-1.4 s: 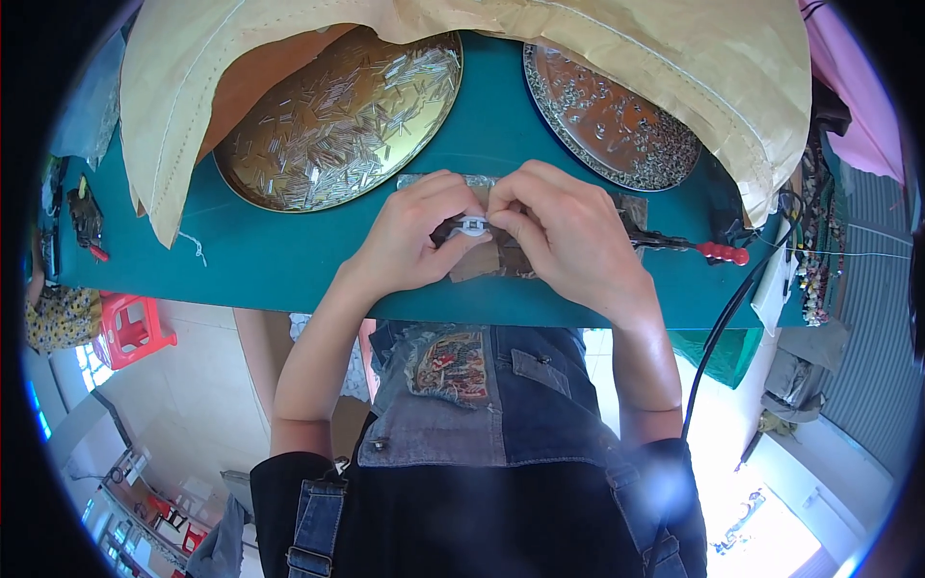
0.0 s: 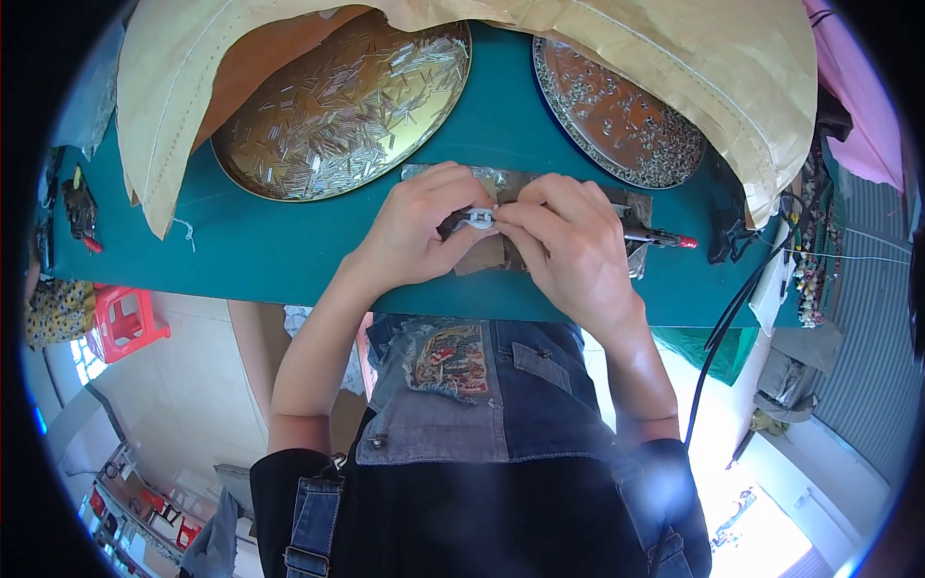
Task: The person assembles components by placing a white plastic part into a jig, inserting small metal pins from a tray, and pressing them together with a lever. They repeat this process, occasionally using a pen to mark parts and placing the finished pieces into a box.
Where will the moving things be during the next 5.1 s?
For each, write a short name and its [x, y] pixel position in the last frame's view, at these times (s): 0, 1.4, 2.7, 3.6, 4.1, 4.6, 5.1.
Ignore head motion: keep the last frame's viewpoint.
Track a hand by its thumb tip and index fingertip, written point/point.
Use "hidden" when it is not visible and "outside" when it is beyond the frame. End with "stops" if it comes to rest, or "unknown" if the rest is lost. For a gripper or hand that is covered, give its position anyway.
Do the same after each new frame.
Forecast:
red-handled toggle lever: [685, 241] [716, 249] [669, 235] [686, 245] stops
white plastic clip: [480, 218] [455, 220] [473, 219] hidden hidden hidden hidden
left hand: [489, 234]/[480, 210] [466, 222]/[459, 208] [474, 234]/[454, 204] [236, 335]/[271, 256] [283, 50]/[290, 33] [328, 6]/outside [302, 13]/[280, 3]
right hand: [512, 230]/[517, 224] [740, 252]/[725, 225] [680, 218]/[686, 203] [708, 537]/[716, 549] [660, 390]/[673, 369] [642, 80]/[655, 61] [641, 67]/[650, 45]

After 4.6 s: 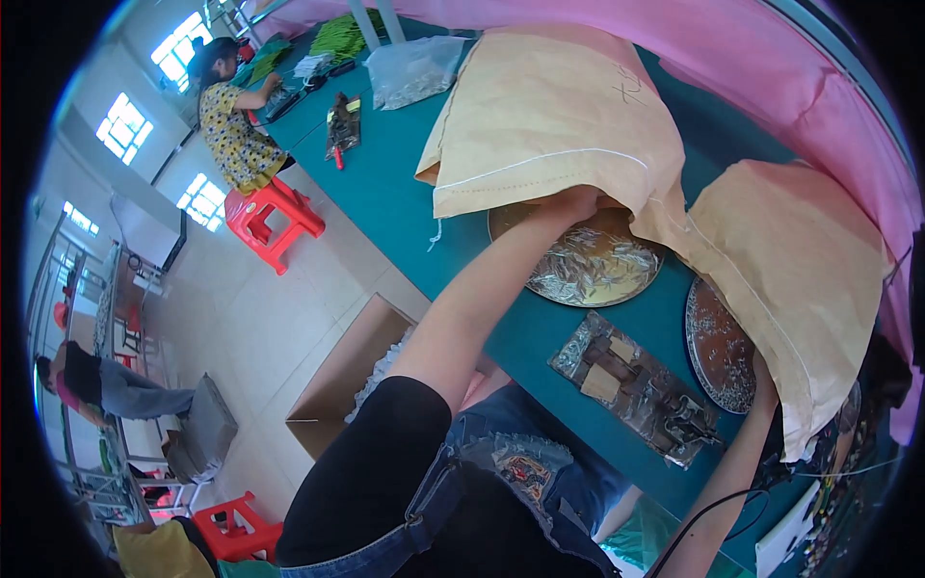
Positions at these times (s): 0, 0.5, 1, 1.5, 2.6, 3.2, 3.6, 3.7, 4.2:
left hand: [606, 183]/[598, 156] [584, 171]/[574, 151] [577, 167]/[568, 149] [563, 170]/[559, 151] [598, 371]/[618, 339] [600, 375]/[610, 350] [603, 379]/[610, 360] [603, 379]/[603, 361] [609, 379]/[614, 360]
right hand: [758, 340]/[773, 327] [759, 326]/[773, 311] [751, 324]/[763, 307] [764, 344]/[775, 331] [626, 365]/[630, 348] [616, 372]/[626, 355] [623, 372]/[630, 360] [637, 369]/[647, 356] [616, 287]/[621, 286]

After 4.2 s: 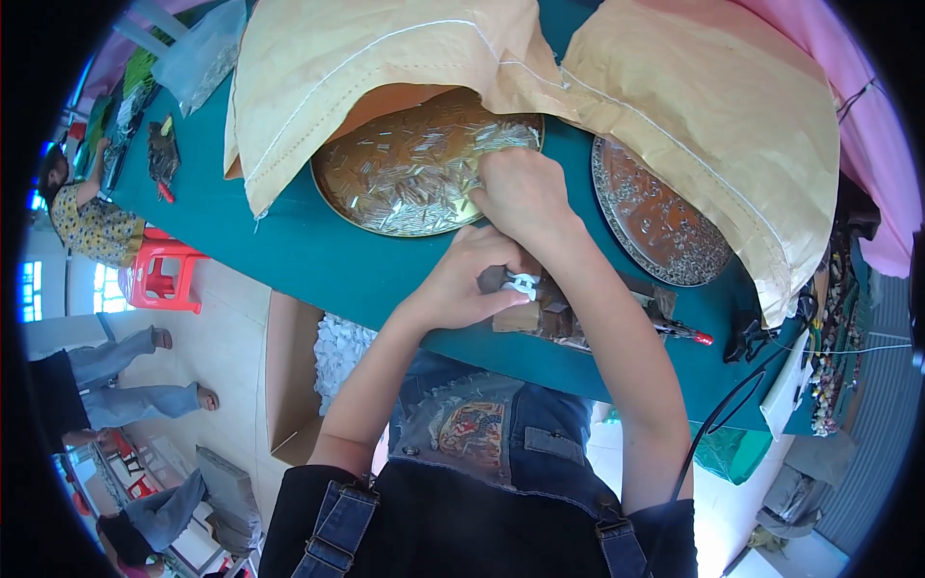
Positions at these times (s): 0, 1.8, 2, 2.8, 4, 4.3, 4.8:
small metal pin: hidden [492, 178] [532, 258] [537, 285] hidden hidden hidden
right hand: [489, 188]/[495, 183] [503, 190]/[496, 169] [543, 265]/[546, 256] [545, 298]/[550, 294] [695, 247]/[700, 240] [547, 343]/[552, 338] [520, 322]/[525, 319]

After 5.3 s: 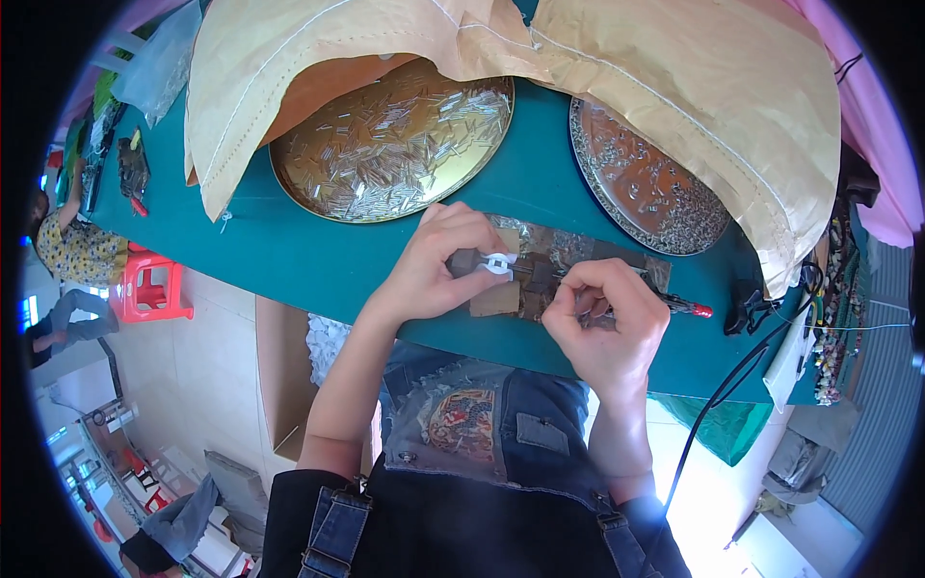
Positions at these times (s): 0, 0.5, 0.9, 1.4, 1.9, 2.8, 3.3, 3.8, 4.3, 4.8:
right hand: [562, 291]/[570, 287] [532, 269]/[541, 263] [541, 283]/[537, 272] [501, 314]/[499, 289] [513, 312]/[514, 295] [522, 304]/[528, 301] [517, 306]/[524, 303] [518, 316]/[522, 317] [522, 265]/[529, 275] [573, 251]/[579, 243]

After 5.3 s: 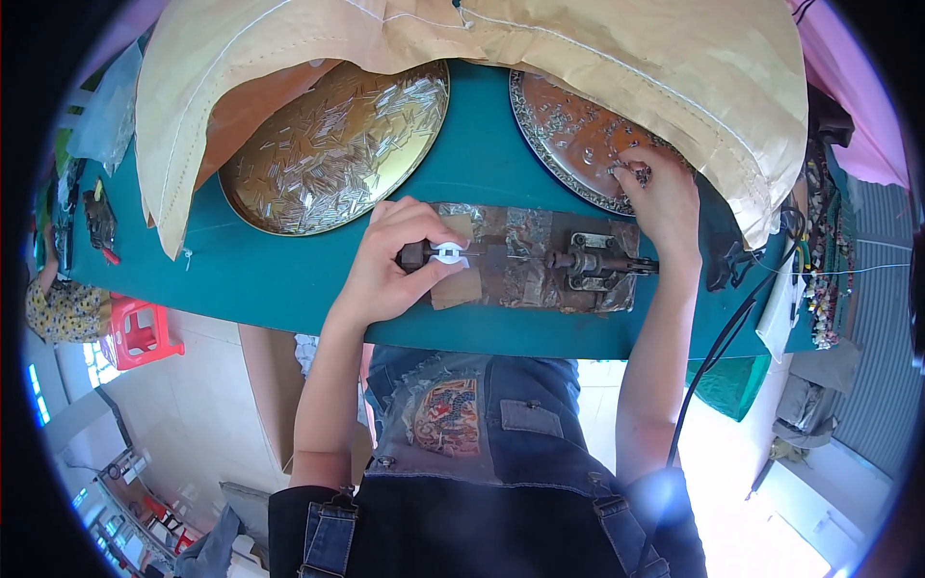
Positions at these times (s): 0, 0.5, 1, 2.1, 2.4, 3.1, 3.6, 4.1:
small metal spring: hidden [619, 168] [492, 225] [451, 250] hidden hidden hidden hidden
right hand: [620, 168]/[628, 158] [626, 168]/[627, 163] [507, 224]/[494, 217] [464, 257]/[462, 246] [465, 250]/[459, 241] [468, 266]/[451, 247] [464, 267]/[453, 255] [464, 266]/[455, 257]

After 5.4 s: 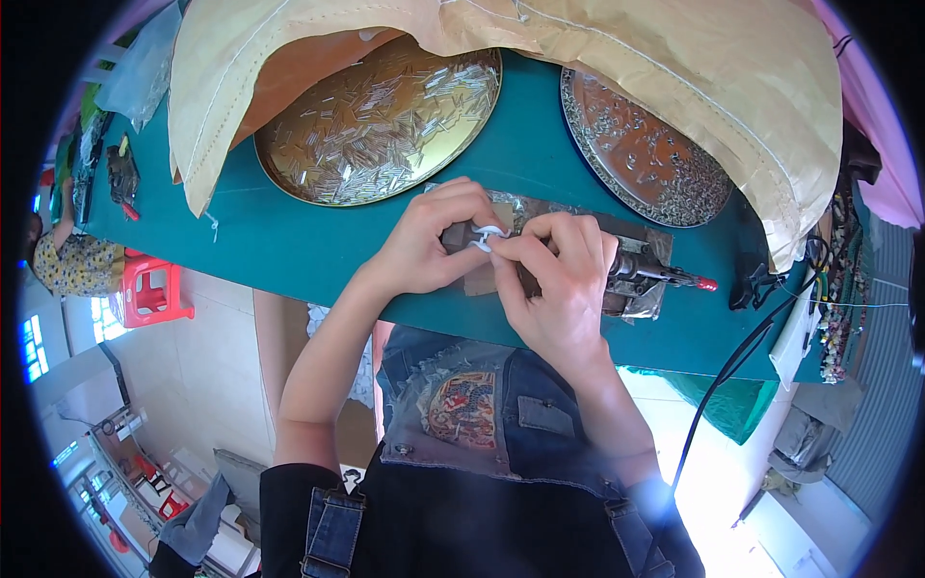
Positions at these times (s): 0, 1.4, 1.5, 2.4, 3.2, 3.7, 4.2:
white plastic clip: [487, 237] [481, 244] [479, 244] [477, 240] [319, 319] hidden hidden
left hand: [493, 254]/[490, 236] [493, 254]/[486, 237] [493, 255]/[484, 237] [487, 259]/[483, 233] [334, 332]/[318, 303] [340, 92]/[337, 75] [364, 55]/[359, 46]
right hand: [504, 257]/[500, 250] [716, 288]/[735, 281] [726, 286]/[744, 277] [686, 261]/[699, 252] [698, 258]/[706, 243] [682, 141]/[696, 126] [699, 142]/[713, 125]

